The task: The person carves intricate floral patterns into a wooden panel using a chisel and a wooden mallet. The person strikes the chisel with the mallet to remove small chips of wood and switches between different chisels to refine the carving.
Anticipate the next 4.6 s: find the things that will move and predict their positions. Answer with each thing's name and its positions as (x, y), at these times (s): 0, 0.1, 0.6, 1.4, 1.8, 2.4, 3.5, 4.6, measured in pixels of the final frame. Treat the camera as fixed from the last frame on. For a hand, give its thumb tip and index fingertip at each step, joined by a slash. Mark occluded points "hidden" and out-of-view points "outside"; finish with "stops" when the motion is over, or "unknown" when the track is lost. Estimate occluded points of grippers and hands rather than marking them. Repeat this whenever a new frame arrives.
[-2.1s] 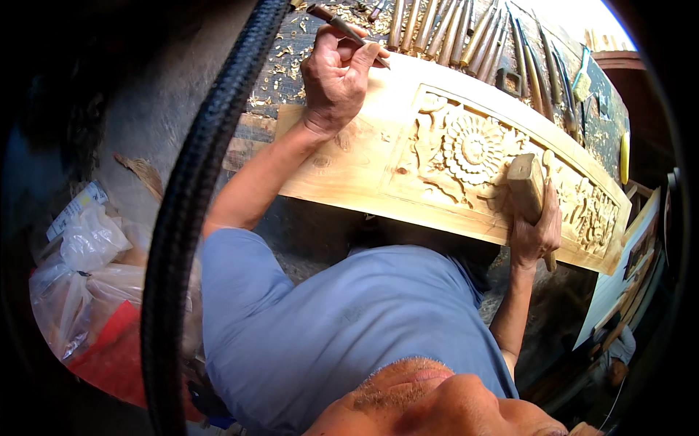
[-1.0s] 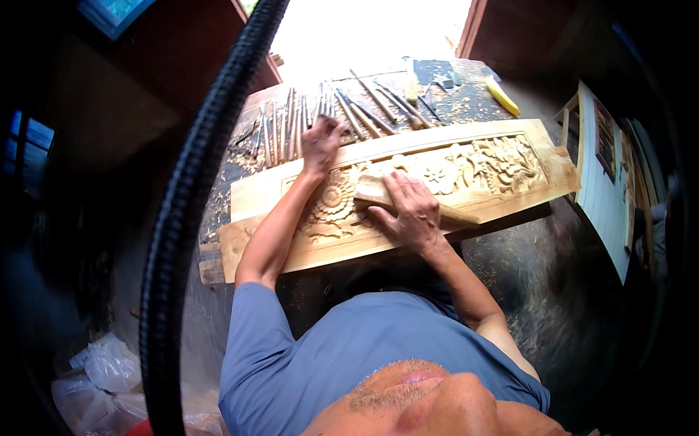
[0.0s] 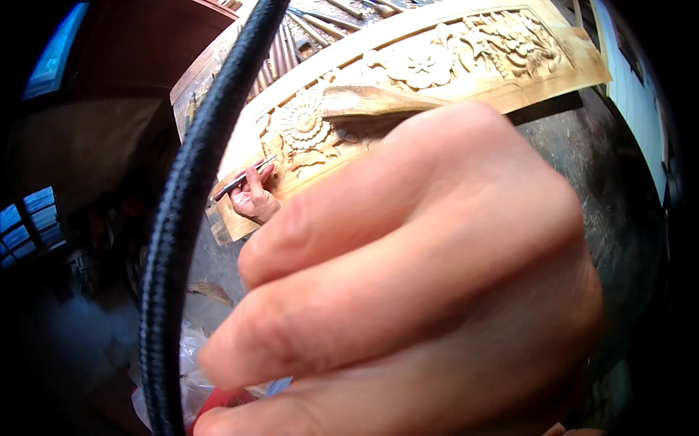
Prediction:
dark metal carving chisel: (242, 179) (249, 169) (245, 177) (256, 168) (267, 168) (257, 174) (230, 119) (243, 103)
wooden mallet: (377, 104) (377, 104) (377, 104) (381, 102) (398, 106) (398, 106) (392, 59) (252, 51)
yellow brush: outside outside outside outside outside outside (272, 27) (272, 27)
left hand: (244, 163)/(246, 164) (247, 159)/(249, 159) (239, 170)/(243, 169) (247, 166)/(249, 165) (250, 167)/(254, 168) (252, 168)/(257, 169) (244, 125)/(244, 121) (253, 119)/(251, 106)
right hand: (319, 375)/(269, 390) (320, 371)/(270, 386) (308, 316)/(256, 327) (388, 114)/(376, 88) outside outside (403, 72)/(386, 56) (256, 48)/(228, 26)

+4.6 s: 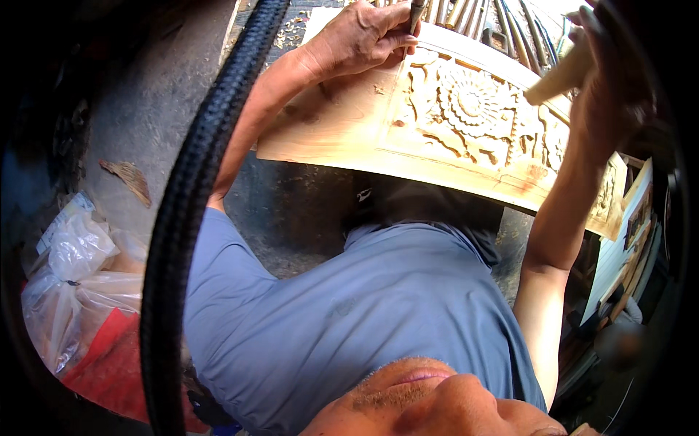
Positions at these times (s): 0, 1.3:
dark metal carving chisel: (415, 16) (423, 33)
wooden mallet: (579, 65) (482, 29)
left hand: (408, 41)/(418, 28) (412, 55)/(418, 43)
right hand: (565, 54)/(577, 18) (503, 38)/outside

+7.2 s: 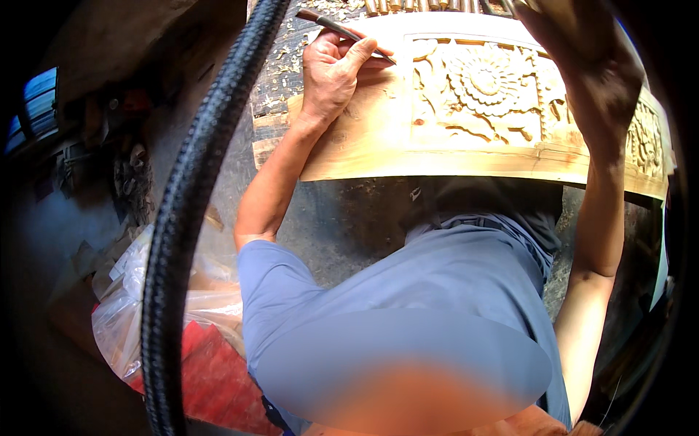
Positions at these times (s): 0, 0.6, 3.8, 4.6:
dark metal carving chisel: (345, 32) (355, 44) (377, 44) (381, 45)
wooden mallet: (568, 22) (586, 69) (547, 45) (543, 52)
left hand: (372, 41)/(373, 42) (380, 58)/(383, 58) (397, 69)/(394, 69) (398, 70)/(400, 66)
right hand: (546, 25)/outside (571, 56)/(571, 17) unknown

